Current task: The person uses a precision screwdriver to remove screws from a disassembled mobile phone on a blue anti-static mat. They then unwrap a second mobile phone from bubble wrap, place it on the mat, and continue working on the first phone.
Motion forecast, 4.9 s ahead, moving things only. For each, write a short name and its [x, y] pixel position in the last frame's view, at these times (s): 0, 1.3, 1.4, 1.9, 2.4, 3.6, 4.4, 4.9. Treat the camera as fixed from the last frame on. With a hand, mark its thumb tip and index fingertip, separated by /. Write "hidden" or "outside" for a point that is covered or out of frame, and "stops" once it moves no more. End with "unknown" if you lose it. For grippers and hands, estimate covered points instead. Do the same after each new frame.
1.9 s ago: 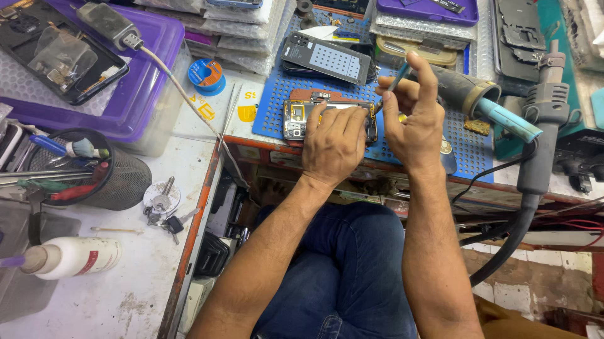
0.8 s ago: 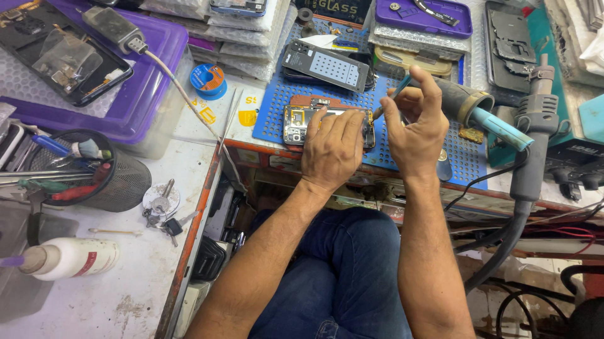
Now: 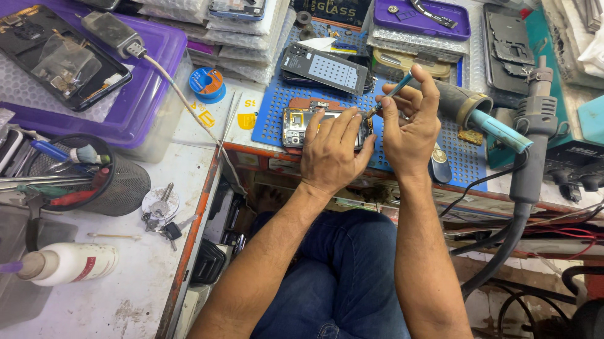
blue precision screwdriver: [392, 95] [382, 93] [381, 90] [384, 92] [387, 93] [390, 93] [422, 108] [425, 109]
left hand: [373, 137]/[359, 115] [373, 136]/[360, 115] [370, 137]/[358, 114] [371, 136]/[359, 115] [371, 136]/[359, 115] [362, 138]/[362, 115] [371, 108]/[365, 113] [362, 127]/[358, 111]
right hand: [387, 98]/[417, 72] [373, 96]/[401, 65] [367, 105]/[402, 66] [377, 97]/[403, 65] [369, 94]/[404, 63] [377, 98]/[413, 65] [412, 115]/[463, 98] [414, 114]/[464, 98]

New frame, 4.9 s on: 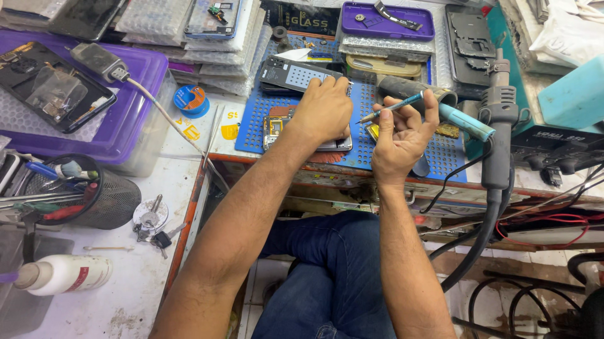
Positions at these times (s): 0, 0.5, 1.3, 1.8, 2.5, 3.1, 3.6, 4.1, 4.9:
blue precision screwdriver: [394, 107] [389, 109] [384, 109] [391, 109] [393, 109] [391, 109] [384, 108] [370, 106] [352, 94]
left hand: [342, 130]/[336, 116] [312, 91]/[308, 80] [325, 115]/[323, 112] [343, 124]/[341, 120] [346, 135]/[340, 119] [303, 95]/[306, 86] [309, 95]/[309, 85] [338, 123]/[335, 115] [334, 126]/[332, 116]
right hand: [384, 113]/[428, 93] [382, 115]/[426, 93] [376, 114]/[418, 96] [384, 114]/[429, 100] [388, 113]/[432, 100] [386, 113]/[431, 99] [379, 113]/[420, 97] [364, 110]/[396, 94] [347, 94]/[363, 65]

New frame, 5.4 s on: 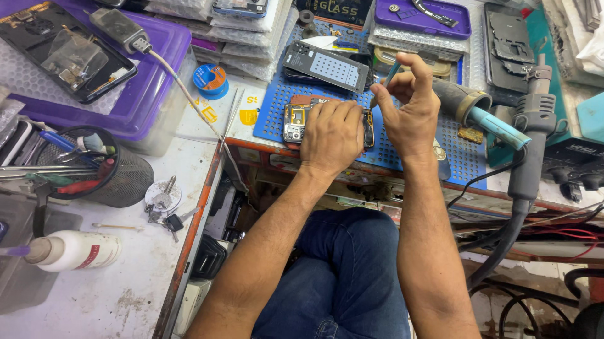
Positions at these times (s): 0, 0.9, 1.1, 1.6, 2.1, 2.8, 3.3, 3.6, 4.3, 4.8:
blue precision screwdriver: [386, 84] [388, 83] [386, 84] [384, 80] [405, 84] [406, 107] [406, 107] [350, 121] [320, 122] [319, 118]
left hand: [360, 118]/[358, 109] [362, 124]/[366, 111] [362, 124]/[368, 110] [363, 123]/[367, 110] [362, 118]/[360, 97] [327, 91]/[326, 89] [317, 98]/[305, 69] [316, 156]/[286, 84] [312, 151]/[290, 92] [311, 150]/[296, 98]
right hand: [371, 84]/[400, 55] [380, 82]/[405, 53] [373, 87]/[407, 50] [372, 91]/[405, 48] [401, 85]/[441, 59] [401, 109]/[446, 96] [402, 110]/[448, 97] [344, 129]/[381, 105] [310, 129]/[333, 103] [308, 126]/[326, 96]

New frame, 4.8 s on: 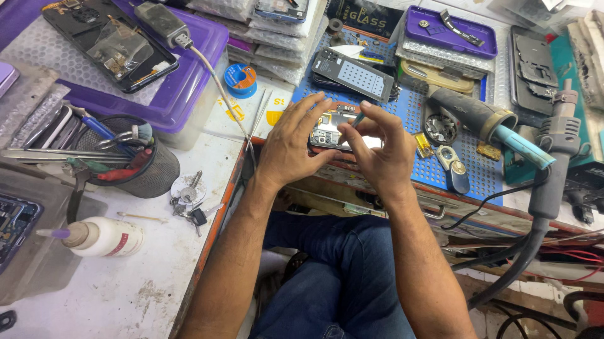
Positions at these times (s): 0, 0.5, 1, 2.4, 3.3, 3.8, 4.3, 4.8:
blue precision screwdriver: [355, 123] [349, 117] [362, 126] [351, 125] [352, 120] [358, 119] [380, 107] [380, 69]
left hand: [338, 154]/[331, 102] [336, 153]/[329, 99] [337, 154]/[329, 99] [336, 154]/[333, 107] [338, 154]/[336, 121] [337, 155]/[335, 133] [337, 153]/[333, 126] [335, 153]/[328, 110]
right hand: [342, 130]/[365, 102] [340, 130]/[360, 98] [349, 128]/[382, 103] [337, 136]/[365, 102] [343, 140]/[372, 104] [349, 127]/[378, 90] [376, 116]/[419, 85] [353, 102]/[365, 56]

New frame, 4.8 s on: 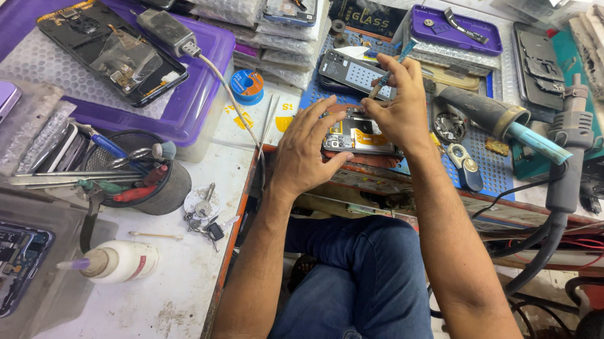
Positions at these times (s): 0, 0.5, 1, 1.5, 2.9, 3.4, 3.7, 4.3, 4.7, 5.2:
blue precision screwdriver: [392, 70] [386, 106] [380, 115] [368, 112] [371, 113] [378, 111] [386, 105] [378, 112] [379, 111] [399, 70]
left hand: [349, 157]/[343, 114] [350, 156]/[342, 114] [351, 158]/[347, 131] [350, 158]/[346, 132] [349, 157]/[342, 118] [350, 158]/[343, 116] [351, 158]/[343, 115] [351, 158]/[344, 126] [350, 157]/[344, 125] [351, 157]/[343, 119]
right hand: [363, 104]/[377, 57] [385, 111]/[420, 82] [370, 123]/[411, 91] [360, 122]/[384, 89] [365, 124]/[391, 86] [368, 119]/[402, 82] [379, 113]/[420, 77] [371, 119]/[407, 85] [372, 118]/[409, 84] [371, 100]/[384, 63]

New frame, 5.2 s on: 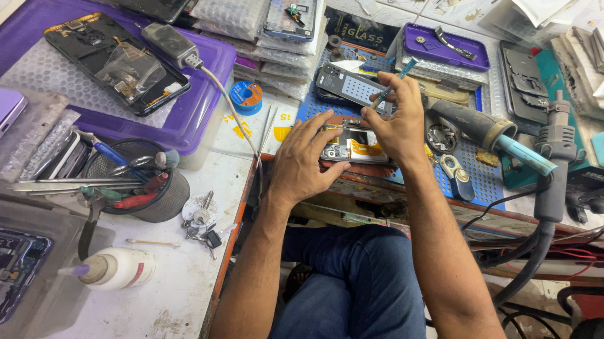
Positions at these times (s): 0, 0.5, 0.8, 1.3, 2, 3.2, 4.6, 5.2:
blue precision screwdriver: [393, 85] [395, 83] [373, 107] [368, 107] [358, 103] [366, 108] [366, 106] [383, 97]
left hand: [347, 168]/[340, 131] [347, 167]/[338, 124] [348, 167]/[322, 107] [349, 167]/[318, 105] [349, 169]/[320, 108] [351, 180]/[323, 109] [351, 178]/[330, 116] [350, 177]/[329, 113]
right hand: [366, 112]/[379, 78] [368, 103]/[385, 69] [369, 114]/[409, 82] [361, 112]/[397, 80] [348, 106]/[370, 77] [355, 111]/[383, 76] [352, 118]/[384, 79] [376, 106]/[413, 69]

